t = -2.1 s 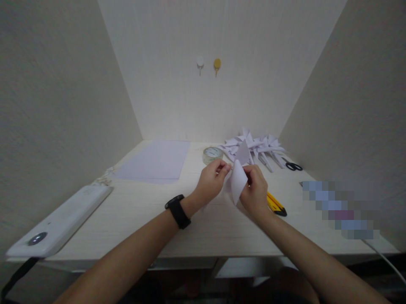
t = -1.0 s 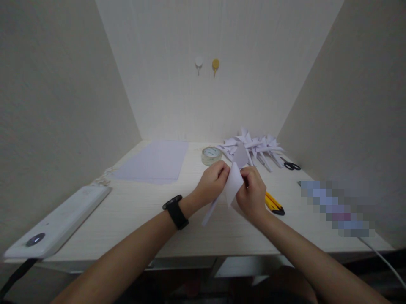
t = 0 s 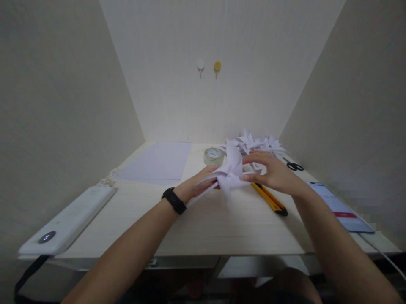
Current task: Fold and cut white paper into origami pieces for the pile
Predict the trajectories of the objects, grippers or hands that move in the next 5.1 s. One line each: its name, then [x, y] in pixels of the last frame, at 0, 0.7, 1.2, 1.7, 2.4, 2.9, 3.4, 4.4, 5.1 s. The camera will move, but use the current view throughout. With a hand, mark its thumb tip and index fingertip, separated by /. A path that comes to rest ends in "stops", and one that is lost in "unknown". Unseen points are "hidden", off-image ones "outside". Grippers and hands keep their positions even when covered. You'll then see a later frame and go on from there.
white paper pinwheel on a stick: [229, 174] [239, 169] [242, 167] [236, 155] [226, 142] [229, 143] [226, 147] [222, 156] [275, 137]
left hand: [233, 175]/[231, 181] [232, 175]/[232, 179] [233, 178]/[233, 178] [227, 170]/[228, 170] [223, 169]/[223, 162] [224, 169]/[223, 162] unknown
right hand: [242, 175]/[242, 166] [241, 173]/[243, 171] [243, 172]/[247, 170] [247, 159]/[248, 151] [218, 172]/[216, 164] [230, 170]/[229, 161] [214, 186]/[205, 184] [223, 188]/[226, 199] [267, 158]/[270, 163]

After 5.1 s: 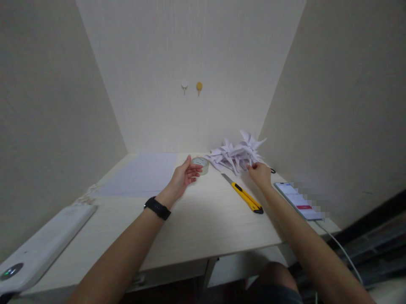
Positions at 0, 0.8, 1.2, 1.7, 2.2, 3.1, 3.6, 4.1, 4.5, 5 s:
white paper pinwheel on a stick: [251, 147] [245, 152] [246, 155] [246, 155] [246, 155] [246, 155] hidden hidden hidden hidden
white paper sheet: [141, 173] [141, 173] [141, 173] [141, 173] [142, 176] [147, 166] [164, 177] [206, 238] [205, 249] [209, 228]
left hand: [191, 155]/[201, 167] [193, 162]/[199, 169] [198, 173]/[197, 178] [163, 198]/[166, 181] [165, 190]/[163, 192] [136, 166]/[139, 164] [120, 162]/[118, 171] [171, 208]/[172, 207] [177, 216]/[177, 207] [175, 226]/[175, 213]
right hand: [247, 165]/[249, 169] [241, 168]/[244, 170] [249, 176]/[247, 173] [247, 174]/[247, 173] [248, 175]/[247, 174] [237, 186]/[236, 184] [201, 176]/[194, 178] [219, 204]/[219, 177] [222, 210]/[222, 205] [228, 219]/[222, 203]

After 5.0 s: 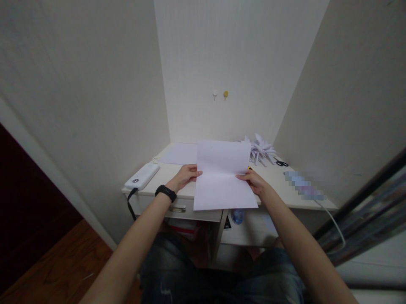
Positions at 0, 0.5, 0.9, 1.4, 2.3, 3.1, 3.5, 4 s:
left hand: [204, 174]/[204, 171] [204, 173]/[203, 165] [194, 157]/[194, 166] [201, 166]/[195, 167] [198, 158]/[196, 162] [201, 164]/[200, 169] [203, 171]/[201, 170] [201, 160]/[195, 158]

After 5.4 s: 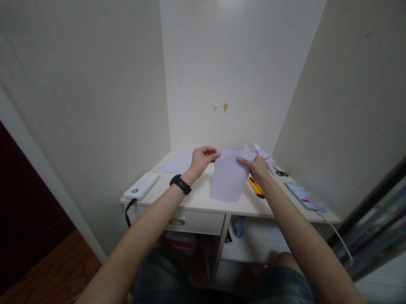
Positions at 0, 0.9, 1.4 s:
right hand: [237, 158]/[239, 156] [233, 173]/[236, 162] [233, 173]/[237, 164]

